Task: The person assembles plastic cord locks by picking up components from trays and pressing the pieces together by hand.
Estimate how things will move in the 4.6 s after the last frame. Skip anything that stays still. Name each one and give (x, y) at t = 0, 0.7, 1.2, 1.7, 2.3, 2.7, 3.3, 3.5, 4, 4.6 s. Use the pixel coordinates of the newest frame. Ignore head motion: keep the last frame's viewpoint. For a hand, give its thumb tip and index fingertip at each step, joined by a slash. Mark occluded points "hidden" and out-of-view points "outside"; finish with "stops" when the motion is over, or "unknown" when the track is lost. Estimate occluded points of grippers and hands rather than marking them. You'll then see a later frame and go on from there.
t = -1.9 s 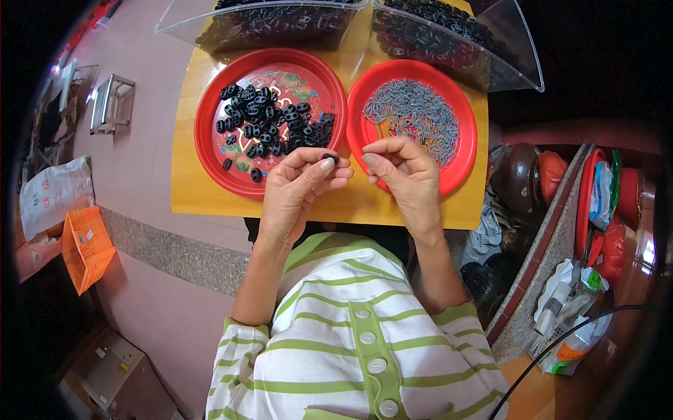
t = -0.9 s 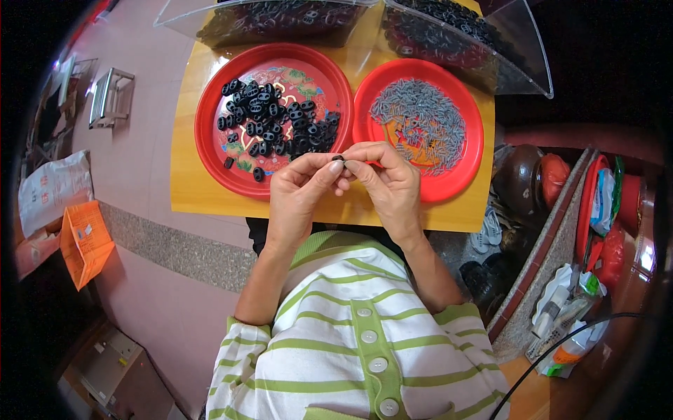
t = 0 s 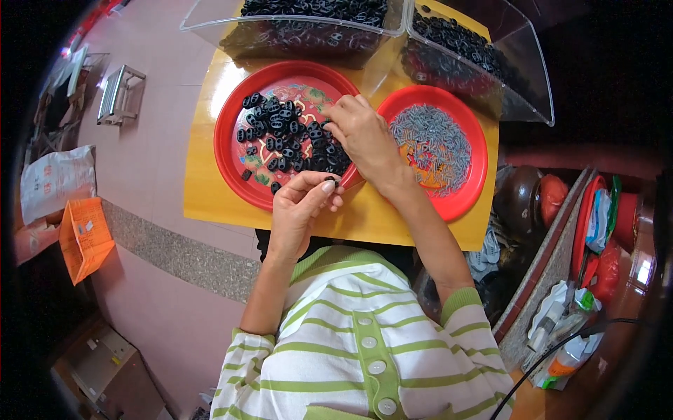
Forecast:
small black cord lock plunger: (331, 181) (332, 180) (341, 175) (346, 176) (349, 175) (352, 173) hidden hidden hidden hidden
black oval cord lock housing: hidden (342, 148) (369, 169) (366, 176) (360, 175) (356, 175) (362, 176) (361, 183) (393, 126) hidden
left hand: (327, 183)/(333, 177) (328, 183)/(334, 179) (338, 181)/(342, 177) (344, 183)/(348, 177) (344, 181)/(350, 173) (346, 179)/(352, 174) (347, 181)/(351, 159) (354, 189)/(358, 169) (340, 154)/(342, 133) (330, 138)/(327, 131)
right hand: (332, 125)/(330, 115) (348, 154)/(346, 144) (376, 177)/(376, 159) (374, 185)/(368, 165) (367, 186)/(361, 167) (364, 185)/(363, 160) (360, 193)/(367, 169) (362, 199)/(367, 181) (400, 137)/(403, 121) (406, 151)/(407, 146)

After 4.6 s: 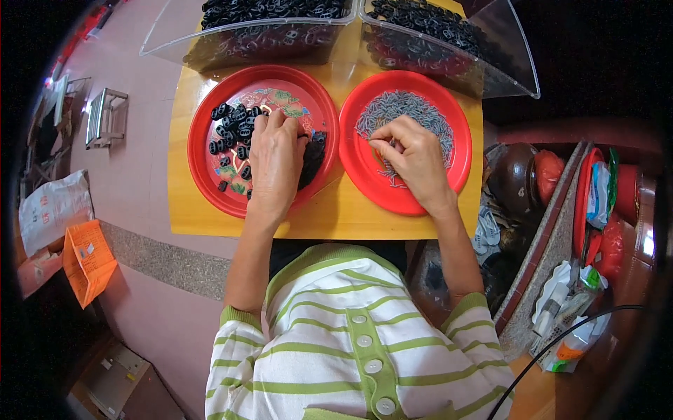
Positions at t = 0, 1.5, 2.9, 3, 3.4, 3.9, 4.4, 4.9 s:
small black cord lock plunger: hidden (335, 189) (308, 184) (304, 185) (300, 183) (296, 181) (306, 184) (328, 181)
small grey metal spring: hidden (348, 182) (312, 184) (308, 185) hidden hidden hidden hidden
black oval cord lock housing: hidden hidden hidden hidden (290, 134) (292, 134) (338, 150) (362, 149)
left hand: (299, 139)/(296, 132) (328, 193)/(334, 183) (306, 189)/(310, 183) (301, 190)/(306, 184) unknown
right hand: (379, 142)/(380, 137) (360, 184)/(356, 178) (322, 187)/(317, 180) (319, 188)/(313, 181) (296, 143)/(296, 128) (297, 144)/(299, 128) (338, 158)/(335, 137) (368, 158)/(366, 144)

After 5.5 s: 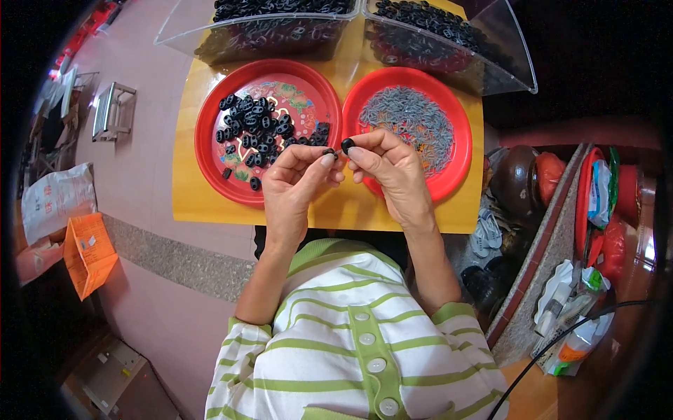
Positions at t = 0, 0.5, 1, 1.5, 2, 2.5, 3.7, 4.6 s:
black oval cord lock housing: (348, 145) (340, 150) (341, 151) (333, 157) (348, 167) (444, 29) hidden hidden
small black cord lock plunger: hidden hidden hidden hidden hidden hidden (318, 168) (356, 158)
left hand: (324, 158)/(327, 154) (325, 160)/(327, 154) (334, 162)/(339, 156) (316, 160)/(325, 158) (338, 174)/(343, 157) (318, 133)/(322, 114) (316, 173)/(320, 161) (355, 164)/(357, 155)
right hand: (360, 152)/(353, 143) (350, 156)/(345, 145) (352, 159)/(349, 148) (336, 174)/(343, 148) (349, 181)/(352, 166) (448, 41)/(454, 30) (381, 135)/(384, 129) (371, 157)/(368, 159)

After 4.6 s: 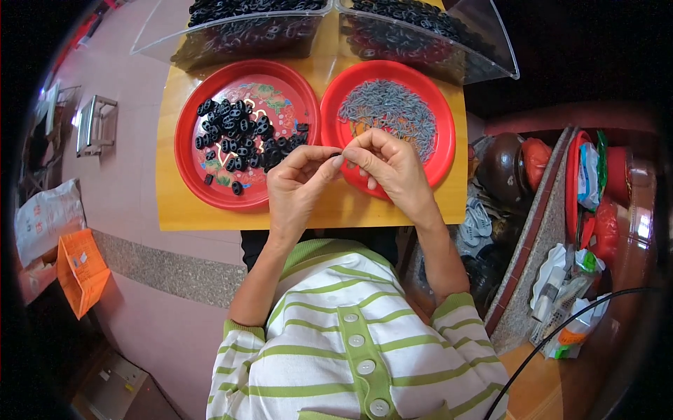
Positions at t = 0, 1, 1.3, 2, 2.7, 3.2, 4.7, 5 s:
small black cord lock plunger: (336, 154) (314, 166) (311, 169) (274, 168) (272, 160) (279, 160) (296, 165) (298, 164)
small grey metal spring: (344, 153) (322, 166) (316, 170) hidden hidden hidden hidden hidden
black oval cord lock housing: hidden hidden hidden hidden (287, 138) (305, 152) (309, 158) (307, 161)
left hand: (336, 161)/(338, 151) (307, 170)/(317, 162) (307, 174)/(313, 164) (270, 172)/(277, 162) (268, 167)/(276, 157) (276, 164)/(280, 154) (291, 168)/(294, 162) (294, 168)/(298, 163)
right hand: (352, 153)/(349, 155) (332, 167)/(332, 162) (325, 171)/(324, 167) (276, 129)/(265, 118) (296, 135)/(286, 128) (313, 155)/(308, 142) (320, 159)/(310, 146) (319, 161)/(311, 149)

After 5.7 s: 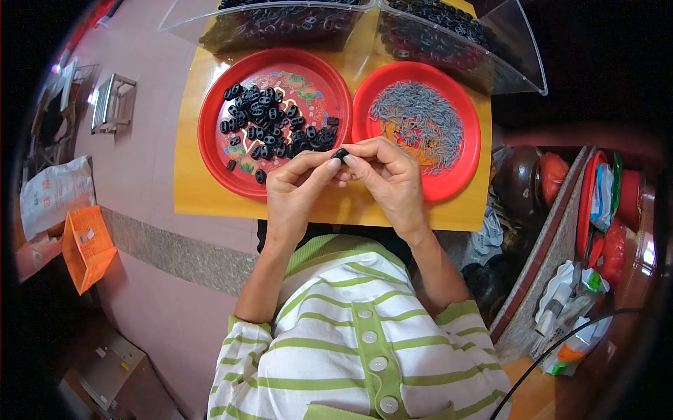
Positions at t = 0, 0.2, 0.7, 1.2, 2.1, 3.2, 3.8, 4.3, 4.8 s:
black oval cord lock housing: (342, 154) (341, 156) (352, 169) (354, 154) hidden hidden hidden hidden hidden
small black cord lock plunger: hidden hidden hidden hidden hidden (346, 182) (385, 160) (386, 149) (368, 145)
small grey metal spring: hidden hidden hidden hidden hidden (407, 136) (407, 137) (409, 128) (385, 141)
left hand: (334, 162)/(342, 155) (327, 157)/(334, 156) (340, 175)/(345, 157) (346, 163)/(347, 142) (321, 131)/(319, 127) (342, 187)/(354, 174) (380, 163)/(388, 158) (381, 152)/(389, 141) (364, 147)/(371, 138)
right hand: (353, 161)/(348, 150) (341, 172)/(346, 146) (350, 182)/(357, 165) (359, 166)/(360, 153) (390, 135)/(391, 131) (417, 140)/(411, 135) (419, 140)/(414, 136) (420, 130)/(413, 127) (394, 143)/(390, 138)

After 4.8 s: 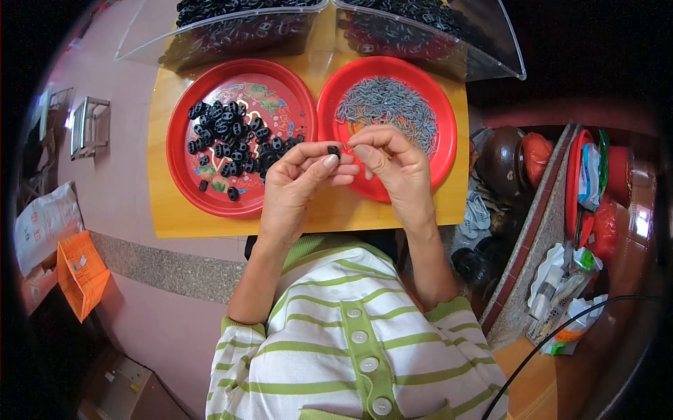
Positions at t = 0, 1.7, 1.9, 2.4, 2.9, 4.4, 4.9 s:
small black cord lock plunger: (333, 152) (310, 173) (298, 174) (287, 173) (276, 172) (287, 160) (292, 159)
small grey metal spring: (350, 147) (316, 174) (303, 176) hidden hidden hidden hidden
left hand: (329, 156)/(337, 144) (305, 180)/(315, 172) (294, 181)/(303, 176) unknown
right hand: (359, 148)/(355, 143) (324, 175)/(322, 170) (314, 177)/(310, 173) (284, 150)/(282, 136) (286, 138)/(285, 129) (308, 159)/(301, 149) (311, 162)/(302, 152)

